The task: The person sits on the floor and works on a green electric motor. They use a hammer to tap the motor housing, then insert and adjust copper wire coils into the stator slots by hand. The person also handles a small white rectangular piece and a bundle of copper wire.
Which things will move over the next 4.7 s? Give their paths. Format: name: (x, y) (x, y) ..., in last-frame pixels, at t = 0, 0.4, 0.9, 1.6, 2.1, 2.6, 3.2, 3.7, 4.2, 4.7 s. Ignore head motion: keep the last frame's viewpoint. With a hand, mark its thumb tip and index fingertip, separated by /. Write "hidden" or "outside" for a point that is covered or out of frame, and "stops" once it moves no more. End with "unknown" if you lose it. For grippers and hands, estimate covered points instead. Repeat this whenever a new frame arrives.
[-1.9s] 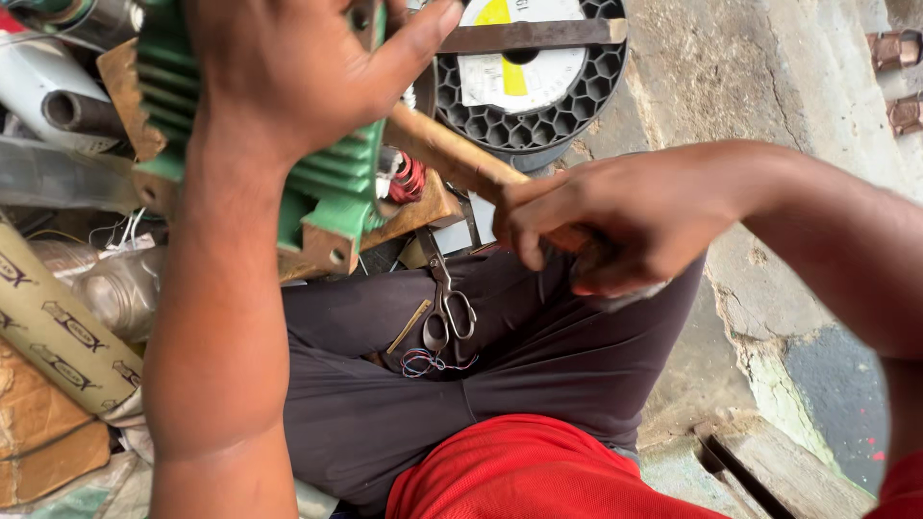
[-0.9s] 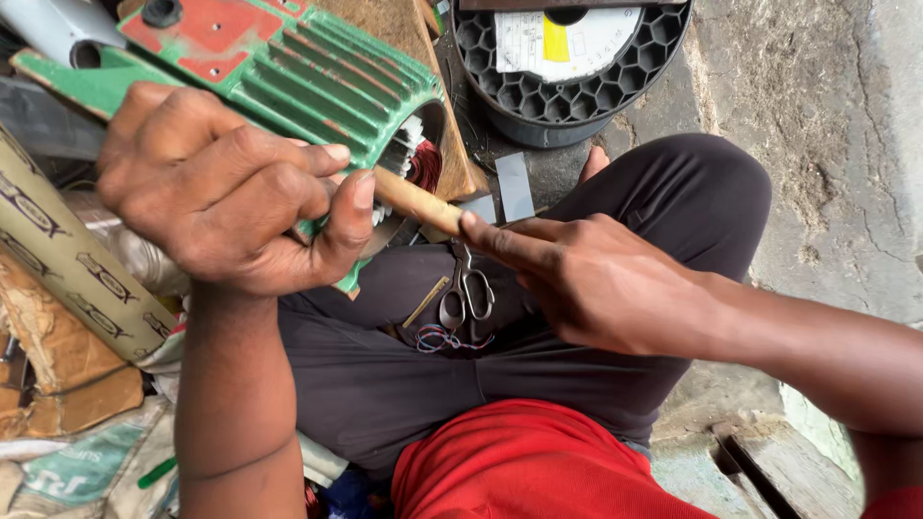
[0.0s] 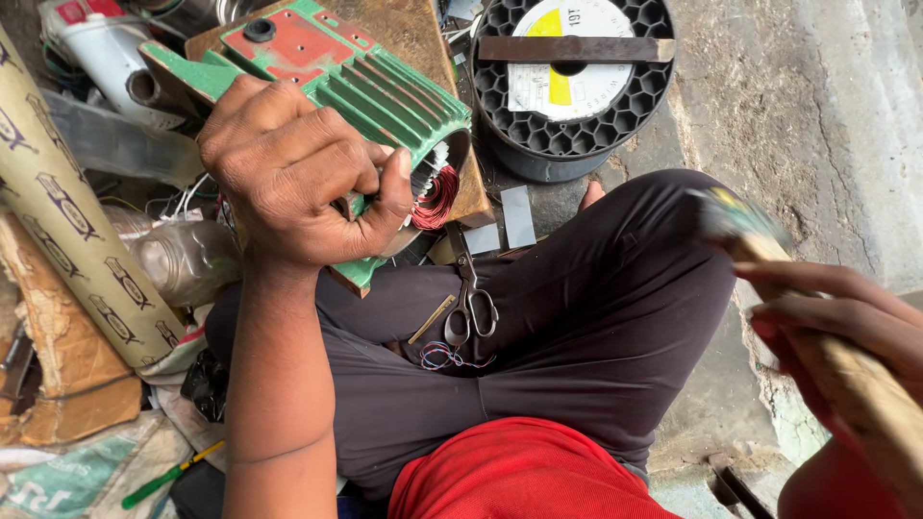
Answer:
green electric motor housing: (339, 123) (351, 125) (281, 151) (241, 56) (262, 83) (296, 131) (202, 156) (188, 121) (136, 116) (201, 137)
hammer with wooden handle: (815, 332) (757, 318) (788, 255) (729, 216) hidden hidden hidden hidden hidden hidden
left hand: (396, 147)/(348, 195) (383, 160)/(343, 211) (264, 224)/(288, 255) (258, 125)/(284, 170) (246, 177)/(280, 209) (229, 226)/(271, 244) (74, 117)/(108, 131) (142, 58)/(62, 24) (336, 173)/(259, 54) (49, 170)/(26, 141)
right hand: (761, 327)/(752, 301) (769, 412)/(718, 326) (873, 324)/(830, 299) (690, 298)/(699, 290) (777, 227)/(779, 218) (321, 5)/outside (150, 71)/outside (274, 4)/outside (366, 112)/(367, 105) (278, 47)/outside

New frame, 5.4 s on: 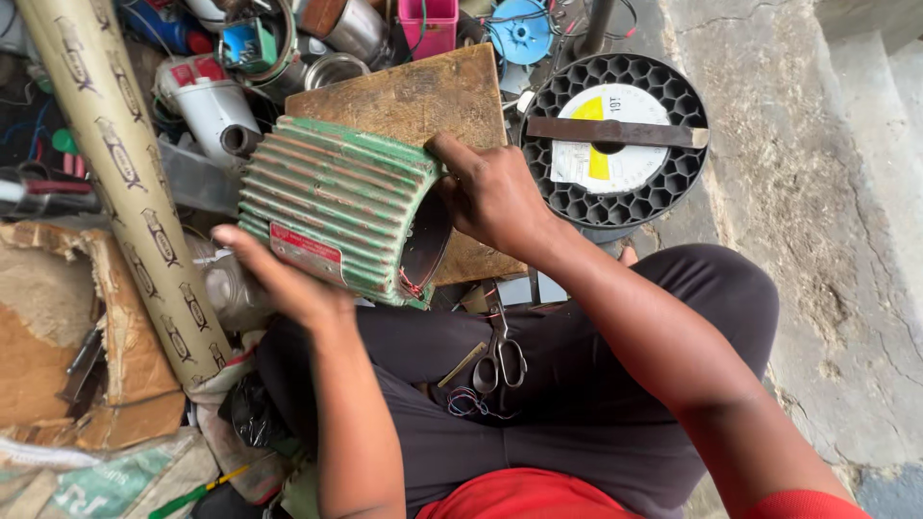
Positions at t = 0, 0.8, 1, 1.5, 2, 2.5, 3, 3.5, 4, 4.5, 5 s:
left hand: (220, 236)/(249, 196) (436, 316)/(409, 291) (474, 305)/(453, 287) (468, 301)/(452, 274) (443, 316)/(442, 262) (417, 308)/(442, 267) (434, 325)/(434, 267) (437, 296)/(423, 279) (429, 306)/(427, 273) (410, 283)/(397, 281) (211, 196)/(229, 198)
right hand: (445, 184)/(438, 157) (475, 350)/(455, 302) (444, 283)/(436, 263) (446, 255)/(450, 245) (485, 300)/(462, 292) (488, 277)/(468, 266) (439, 302)/(451, 311) (465, 287)/(446, 268) (437, 296)/(428, 257) (441, 285)/(427, 260) (424, 167)/(424, 133)

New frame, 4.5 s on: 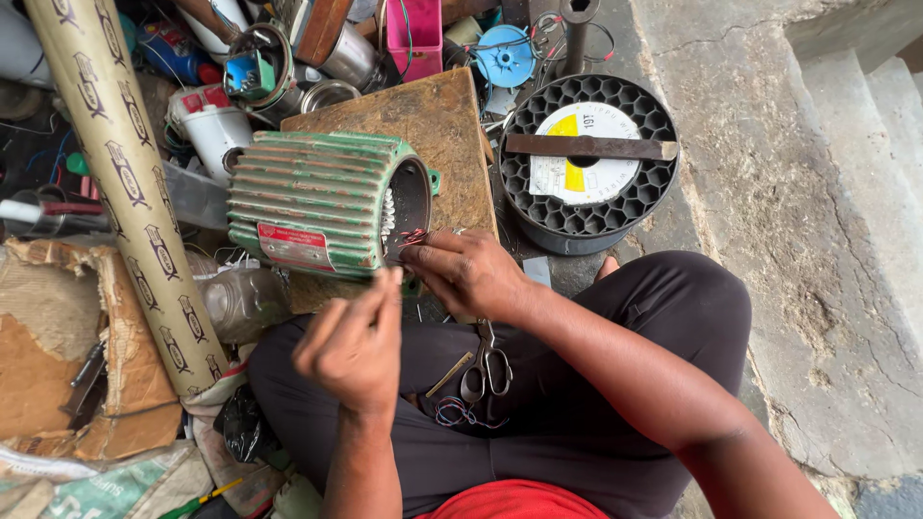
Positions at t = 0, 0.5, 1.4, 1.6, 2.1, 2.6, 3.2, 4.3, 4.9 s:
green electric motor housing: (327, 203) (320, 202) (314, 180) (312, 181) (312, 184) (311, 183) (318, 181) (319, 191) (319, 189)
left hand: (383, 274)/(371, 273) (195, 200)/(214, 203) (203, 202)/(234, 170) (207, 208)/(229, 175) (209, 212)/(217, 180) (209, 213)/(214, 179) (233, 212)/(212, 192) (201, 216)/(231, 180) (202, 215)/(243, 181)
right hand: (417, 278)/(401, 254) (396, 167)/(395, 137) (397, 275)/(357, 229) (395, 284)/(357, 231) (398, 286)/(360, 225) (397, 287)/(356, 230) (398, 282)/(352, 229) (347, 252)/(360, 254) (337, 257)/(354, 251)

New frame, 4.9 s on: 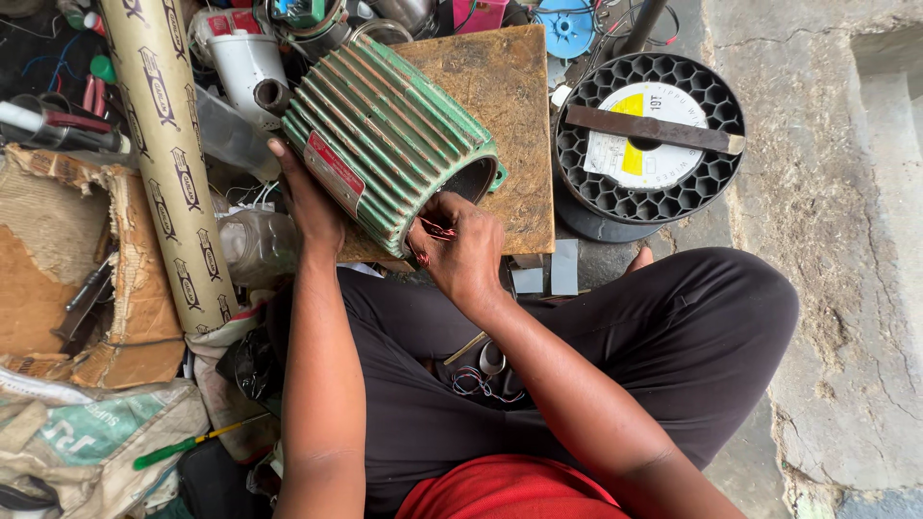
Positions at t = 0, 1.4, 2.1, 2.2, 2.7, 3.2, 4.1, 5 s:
green electric motor housing: (387, 144) (403, 141) (401, 159) stops
small white insulation strip: hidden (487, 190) (523, 304) (527, 306) (523, 309) (520, 354) (544, 350) (561, 346)
left hand: (271, 150)/(309, 122) (280, 154)/(295, 122) (487, 313)/(484, 290) (488, 316)/(486, 295) (527, 327)/(511, 298) (541, 319)/(545, 308) (550, 316)/(555, 308) (558, 316)/(557, 308)
right hand: (411, 218)/(427, 215) (501, 212)/(506, 211) (574, 303)/(559, 299) (573, 299)/(565, 293) (574, 302)/(570, 301) (555, 322)/(559, 314) (562, 324)/(565, 311) (569, 315)/(575, 314)

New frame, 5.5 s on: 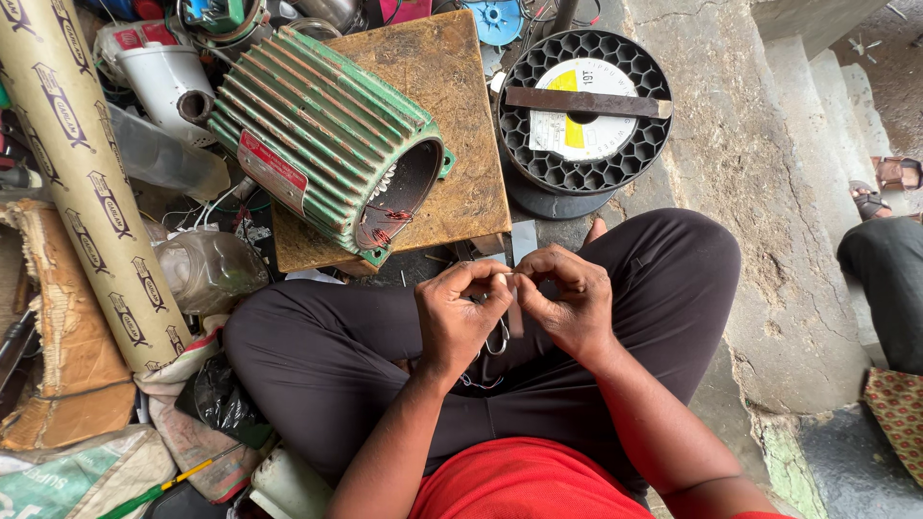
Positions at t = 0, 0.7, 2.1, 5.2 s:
small white insulation strip: (515, 306) (520, 309) (502, 287) hidden
right hand: (517, 277)/(524, 275) (523, 276)/(525, 276) (504, 289)/(511, 266) (354, 203)/(362, 207)

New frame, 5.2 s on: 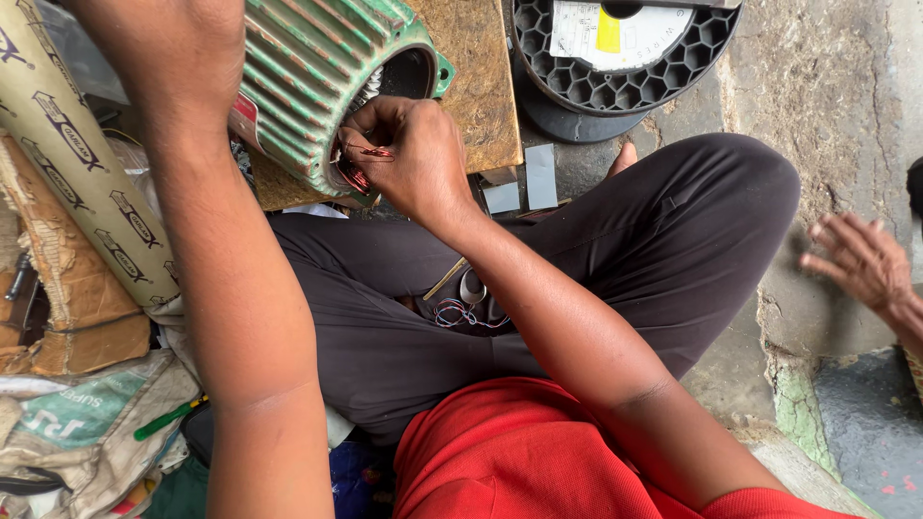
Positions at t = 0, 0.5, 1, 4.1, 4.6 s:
small white insulation strip: hidden (351, 141) (376, 150) hidden hidden
right hand: (348, 136)/(358, 140) (363, 160)/(365, 142) (377, 166)/(389, 149) (382, 175)/(368, 107) (383, 166)/(371, 98)

